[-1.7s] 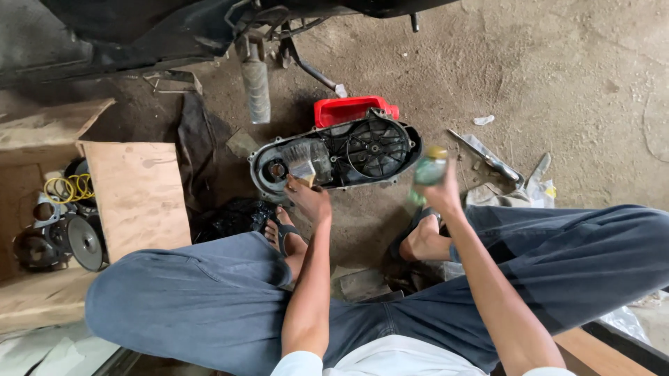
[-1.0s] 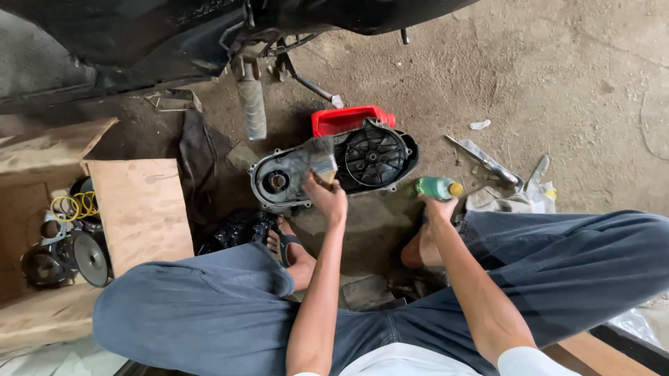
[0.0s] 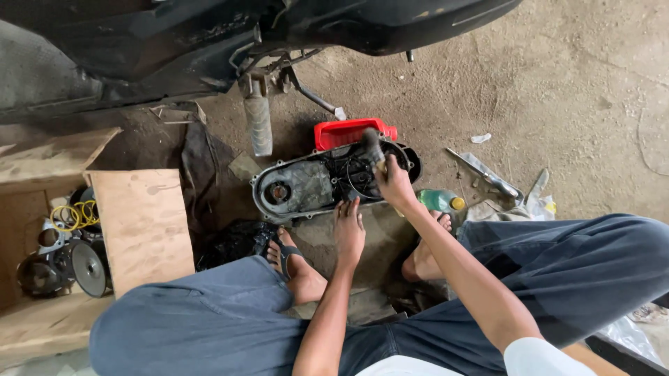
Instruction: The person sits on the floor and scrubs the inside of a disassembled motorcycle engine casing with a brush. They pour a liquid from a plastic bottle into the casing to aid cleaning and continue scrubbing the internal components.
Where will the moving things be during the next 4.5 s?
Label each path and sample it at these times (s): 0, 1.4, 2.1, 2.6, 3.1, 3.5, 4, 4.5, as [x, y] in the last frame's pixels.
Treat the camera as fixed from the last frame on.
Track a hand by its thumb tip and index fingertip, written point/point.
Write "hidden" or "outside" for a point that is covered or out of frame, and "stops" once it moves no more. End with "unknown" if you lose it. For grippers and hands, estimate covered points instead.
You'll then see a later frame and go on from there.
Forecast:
paintbrush with wooden handle: [377, 157] [400, 152] [389, 156] [387, 162] [392, 148] [397, 165] [390, 159] [372, 158]
left hand: [359, 217]/[359, 198] [363, 218]/[363, 201] [360, 211]/[362, 208] [364, 207]/[362, 209] [361, 206]/[361, 207] [363, 206]/[361, 209] [362, 202]/[360, 205] [363, 209]/[361, 206]
right hand: [379, 175]/[386, 163] [393, 162]/[404, 142] [383, 163]/[385, 155] [380, 166]/[385, 163] [387, 158]/[386, 146] [385, 167]/[390, 159] [378, 160]/[387, 156] [360, 173]/[363, 164]

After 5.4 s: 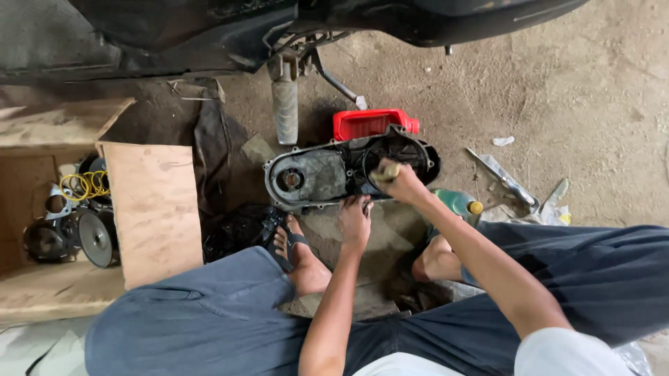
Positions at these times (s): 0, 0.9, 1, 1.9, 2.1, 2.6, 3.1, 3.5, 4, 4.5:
paintbrush with wooden handle: [386, 171] [388, 169] [387, 173] [385, 144] [384, 153] [397, 139] [411, 156] [421, 158] [422, 160] [415, 164]
right hand: [376, 181]/[380, 169] [373, 174]/[377, 170] [378, 176]/[383, 167] [376, 153]/[381, 146] [375, 165]/[381, 149] [384, 154]/[389, 139] [401, 158]/[406, 142] [410, 164]/[419, 154] [405, 161]/[416, 154] [401, 160]/[408, 149]

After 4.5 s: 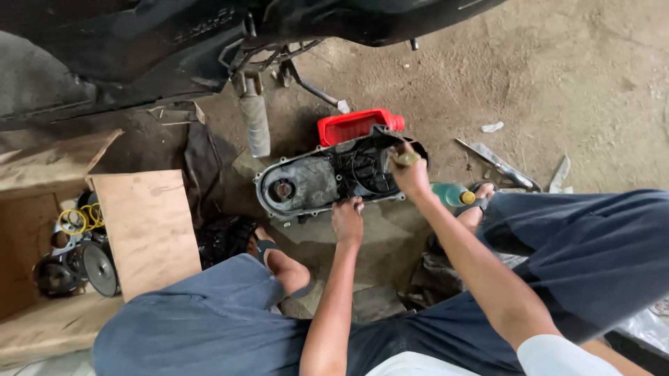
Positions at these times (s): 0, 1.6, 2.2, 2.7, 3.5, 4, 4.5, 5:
paintbrush with wooden handle: [402, 159] [387, 166] [371, 161] [370, 160] [395, 149] [391, 166] [384, 162] [392, 167]
right hand: [388, 157]/[393, 145] [381, 179]/[385, 171] [361, 175]/[366, 166] [360, 177]/[359, 166] [383, 154]/[386, 149] [381, 176]/[383, 166] [376, 167]/[377, 161] [392, 169]/[395, 156]

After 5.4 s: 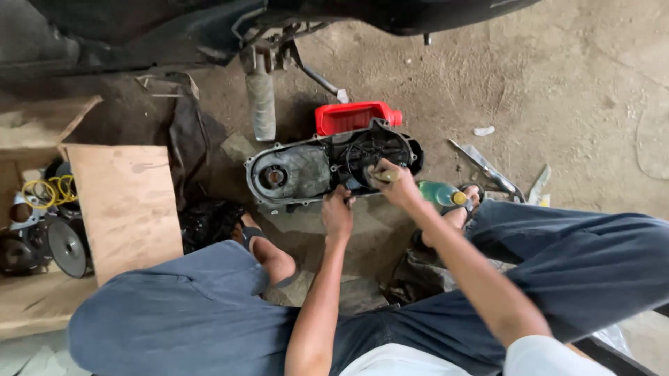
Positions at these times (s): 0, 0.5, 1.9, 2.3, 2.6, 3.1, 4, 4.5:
paintbrush with wooden handle: [379, 175] [383, 163] [384, 151] [377, 158] [379, 143] [370, 154] [382, 158] [390, 147]
right hand: [374, 182]/[377, 174] [374, 176]/[375, 177] [371, 156]/[376, 149] [366, 159]/[373, 152] [369, 154]/[372, 151] [363, 160]/[367, 153] [375, 150]/[377, 155] [394, 141]/[392, 139]

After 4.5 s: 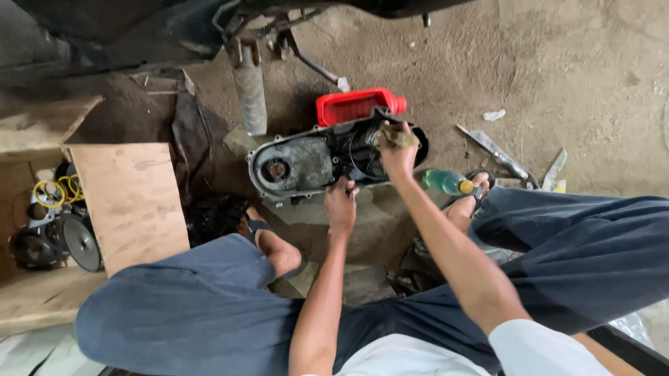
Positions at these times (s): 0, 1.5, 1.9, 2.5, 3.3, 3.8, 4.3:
paintbrush with wooden handle: [390, 137] [388, 136] [392, 155] [368, 149] [403, 147] [384, 150] [363, 155]
right hand: [394, 130]/[392, 129] [380, 147]/[394, 148] [398, 160]/[391, 143] [357, 158]/[365, 148] [395, 138]/[402, 138] [375, 145]/[382, 140] [370, 159]/[359, 146]

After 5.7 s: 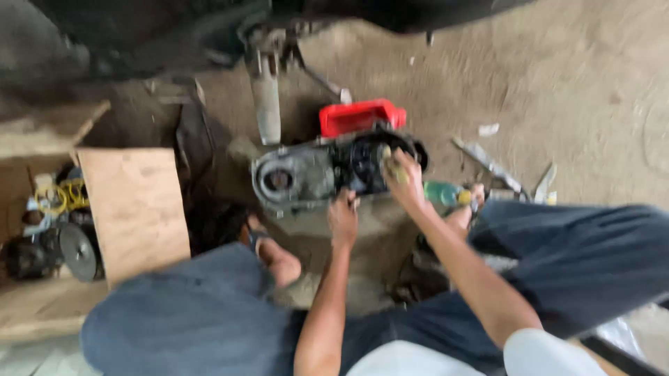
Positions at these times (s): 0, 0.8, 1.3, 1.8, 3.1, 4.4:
paintbrush with wooden handle: [392, 165] [389, 150] [379, 162] [355, 161] [364, 169] [361, 178]
left hand: [359, 200]/[352, 200] [357, 199]/[352, 197] [348, 198]/[333, 183] [339, 200]/[314, 171] stops
right hand: [383, 162]/[388, 163] [382, 154]/[385, 154] [371, 162]/[378, 160] [346, 161]/[350, 154] [359, 184]/[357, 175] [353, 183]/[355, 178]

